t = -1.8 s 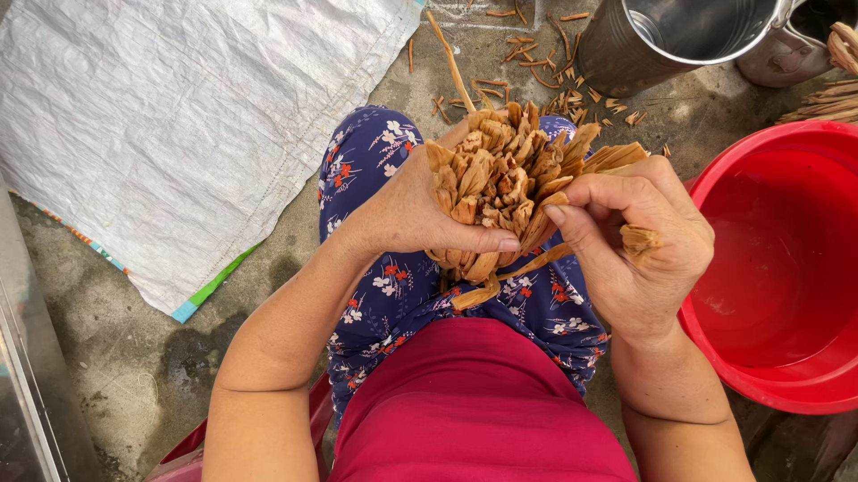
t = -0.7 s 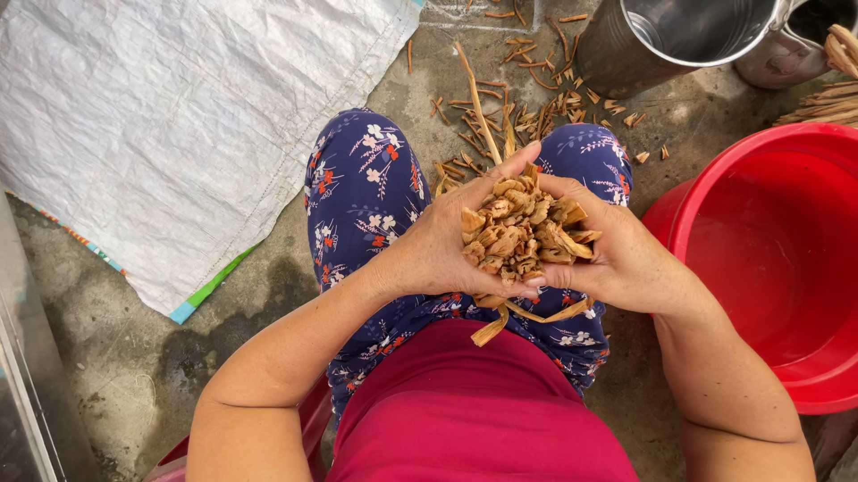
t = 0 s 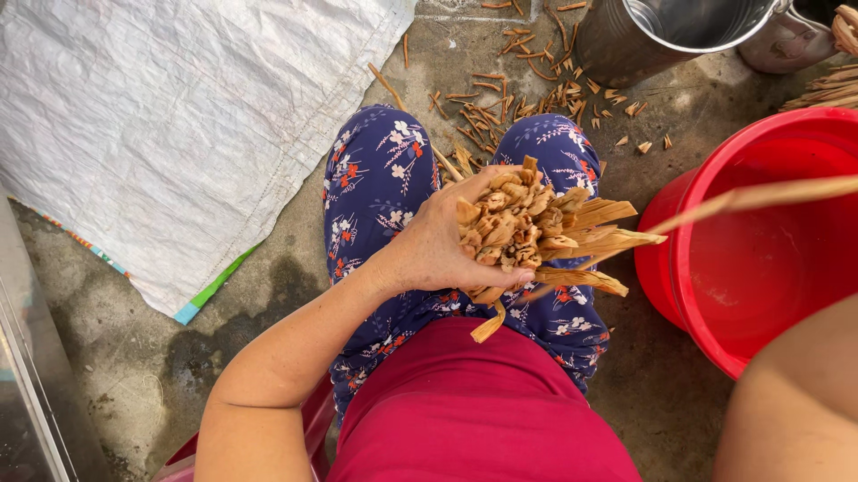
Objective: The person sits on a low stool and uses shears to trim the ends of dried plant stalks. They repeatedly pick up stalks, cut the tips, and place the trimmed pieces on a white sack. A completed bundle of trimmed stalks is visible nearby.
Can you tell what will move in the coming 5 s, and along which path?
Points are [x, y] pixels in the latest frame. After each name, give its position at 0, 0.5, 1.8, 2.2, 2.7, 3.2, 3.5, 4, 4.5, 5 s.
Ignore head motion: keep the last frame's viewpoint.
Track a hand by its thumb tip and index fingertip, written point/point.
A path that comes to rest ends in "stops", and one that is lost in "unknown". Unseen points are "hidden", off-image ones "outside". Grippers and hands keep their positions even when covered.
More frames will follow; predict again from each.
tied bundle of dried stalks: [520, 228] [526, 227] [487, 230] [494, 201] [477, 192] [483, 201] [486, 220] [488, 234] [493, 251] [503, 239]
single long dried stalk: [757, 197] [699, 137] [485, 172] [485, 298] [473, 268] [431, 268] [434, 265] [442, 282] [485, 290] [417, 195]
left hand: [529, 279]/[523, 173] [530, 283]/[520, 169] [415, 319]/[430, 320] [455, 322]/[488, 351] [470, 301]/[472, 287] [412, 257]/[428, 260] [394, 246]/[416, 253] [359, 258]/[385, 282] [428, 287]/[423, 329] [384, 156]/[400, 189]
right hand: [778, 103]/[850, 6] [515, 132]/[511, 116] [615, 297]/[605, 289] [507, 280]/[523, 256] [489, 270]/[504, 261] [467, 333]/[461, 306] [576, 329]/[548, 343] [619, 280]/[623, 331] [641, 310]/[680, 345] [668, 306]/[688, 349]

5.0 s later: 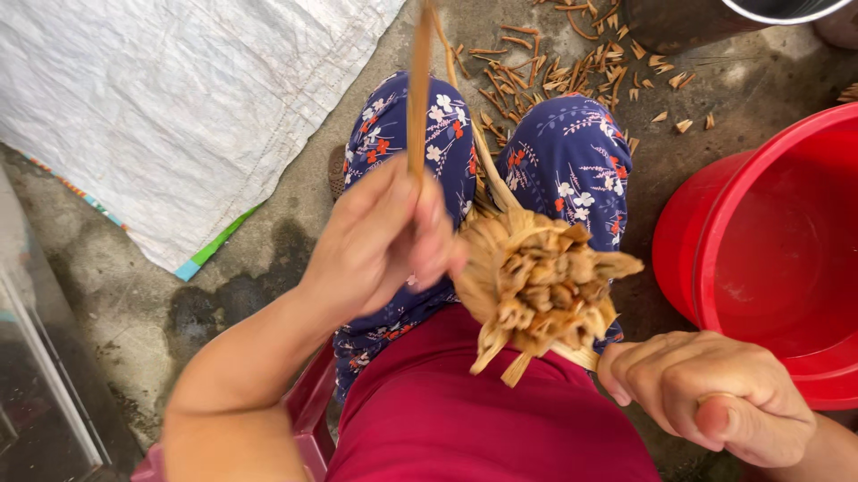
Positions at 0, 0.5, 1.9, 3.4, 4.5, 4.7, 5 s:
tied bundle of dried stalks: [536, 281] [571, 312] [542, 307] [528, 320] [500, 346] [509, 312] [526, 266]
single long dried stalk: [442, 228] [559, 242] [623, 244] hidden hidden hidden hidden
left hand: [406, 178]/[422, 217] [595, 175]/[594, 216] [632, 266]/[639, 268] [593, 258]/[623, 247] [535, 307]/[504, 302] [449, 243]/[494, 183] [444, 292]/[454, 197]
right hand: [727, 406]/[732, 432] [767, 230]/[726, 295] [607, 305]/[637, 287] [611, 288]/[592, 262] [572, 336]/[562, 316] [570, 351]/[607, 267] [502, 332]/[590, 204]

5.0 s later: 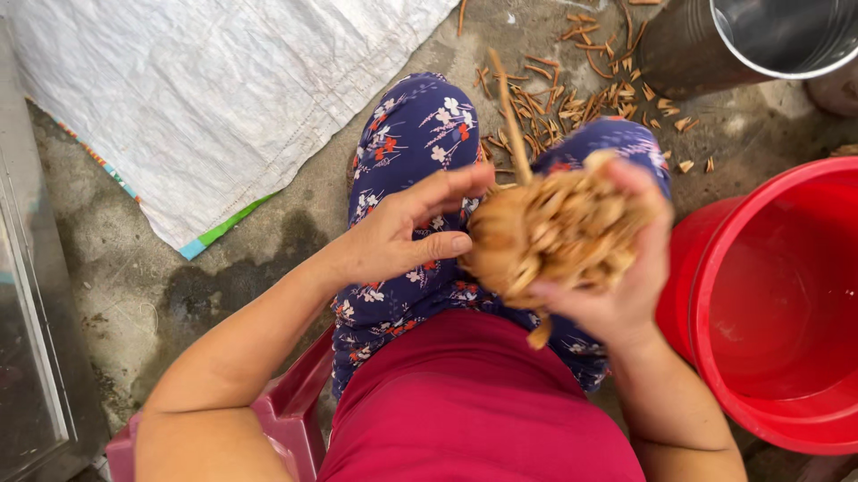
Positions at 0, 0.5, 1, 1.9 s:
tied bundle of dried stalks: [552, 234] [562, 55] [395, 33] hidden
left hand: [469, 258]/[488, 170] [544, 119]/outside outside unknown

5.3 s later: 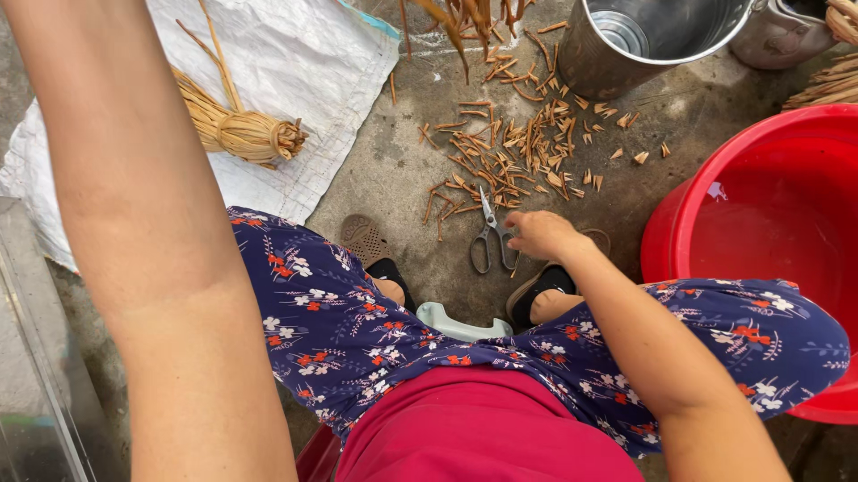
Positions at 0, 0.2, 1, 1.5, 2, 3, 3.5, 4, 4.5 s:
large bunch of long dried stalks: hidden hidden hidden [383, 145] [353, 166] stops
gray-handled shears: [489, 230] [489, 230] [488, 226] [492, 226] [492, 223] [616, 179] [522, 239] [498, 239] [500, 238]
right hand: [509, 245]/[506, 224] [498, 248]/[499, 225] [480, 257]/[500, 234] [485, 252]/[506, 232] [484, 250]/[503, 230] [575, 216]/[602, 181] [503, 247]/[514, 221] [478, 253]/[491, 233] [483, 251]/[488, 242]

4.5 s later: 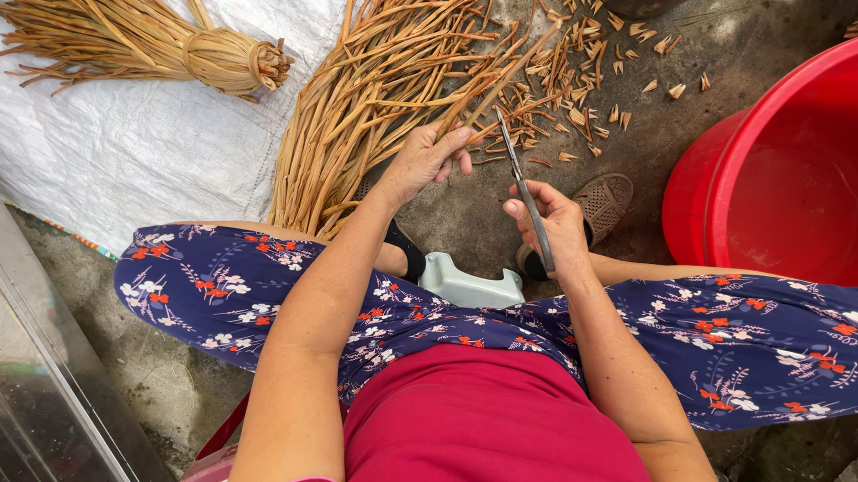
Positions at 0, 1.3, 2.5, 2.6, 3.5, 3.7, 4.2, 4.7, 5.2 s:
gray-handled shears: [523, 187] [524, 188] [475, 223] [470, 238] [512, 206] [552, 194] [538, 177] stops
left hand: [466, 129]/[477, 141] [488, 152]/[493, 148] [410, 159]/[395, 127] [409, 166]/[394, 133] [460, 127]/[470, 119] [450, 113]/[461, 106] [456, 120]/[466, 111] [468, 138]/[484, 132] [459, 125]/[469, 129]
right hand: [507, 204]/[512, 192] [505, 209]/[521, 190] [467, 239]/[469, 216] [467, 249]/[466, 229] [507, 217]/[517, 188] [537, 217]/[550, 183] [519, 196]/[535, 162] stops

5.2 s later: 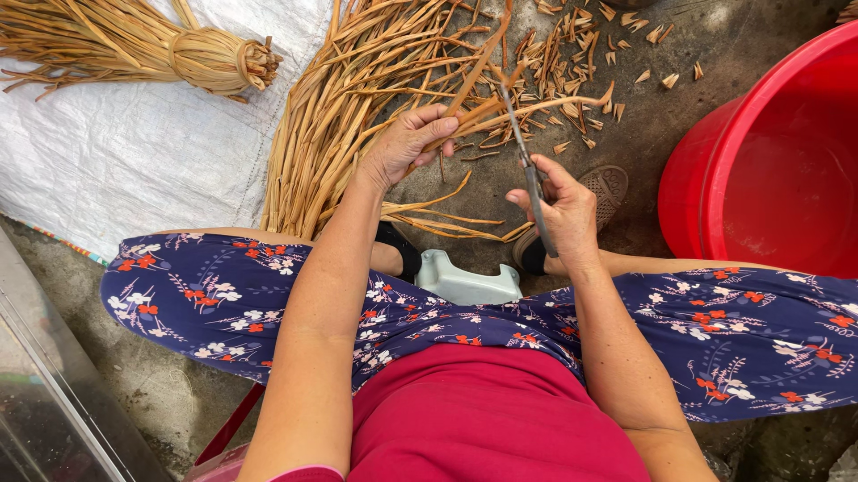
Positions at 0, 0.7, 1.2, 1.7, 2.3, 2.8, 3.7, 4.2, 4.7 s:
gray-handled shears: [528, 167] [571, 153] [566, 158] [577, 149] [458, 244] [489, 199] [484, 220] [517, 171] [522, 171]
left hand: [451, 119]/[462, 123] [442, 114]/[453, 118] [478, 144]/[482, 150] [498, 198]/[496, 196] [371, 126]/[365, 133] [400, 142]/[395, 140] [430, 173]/[401, 107] [460, 145]/[457, 141] [439, 118]/[452, 116]
right hand: [510, 194]/[528, 159] [551, 159]/[553, 152] [543, 172]/[563, 145] [541, 156]/[559, 141] [443, 248]/[450, 236] [459, 201]/[476, 179] [459, 213]/[482, 198] [496, 170]/[515, 162] [507, 181]/[514, 164]

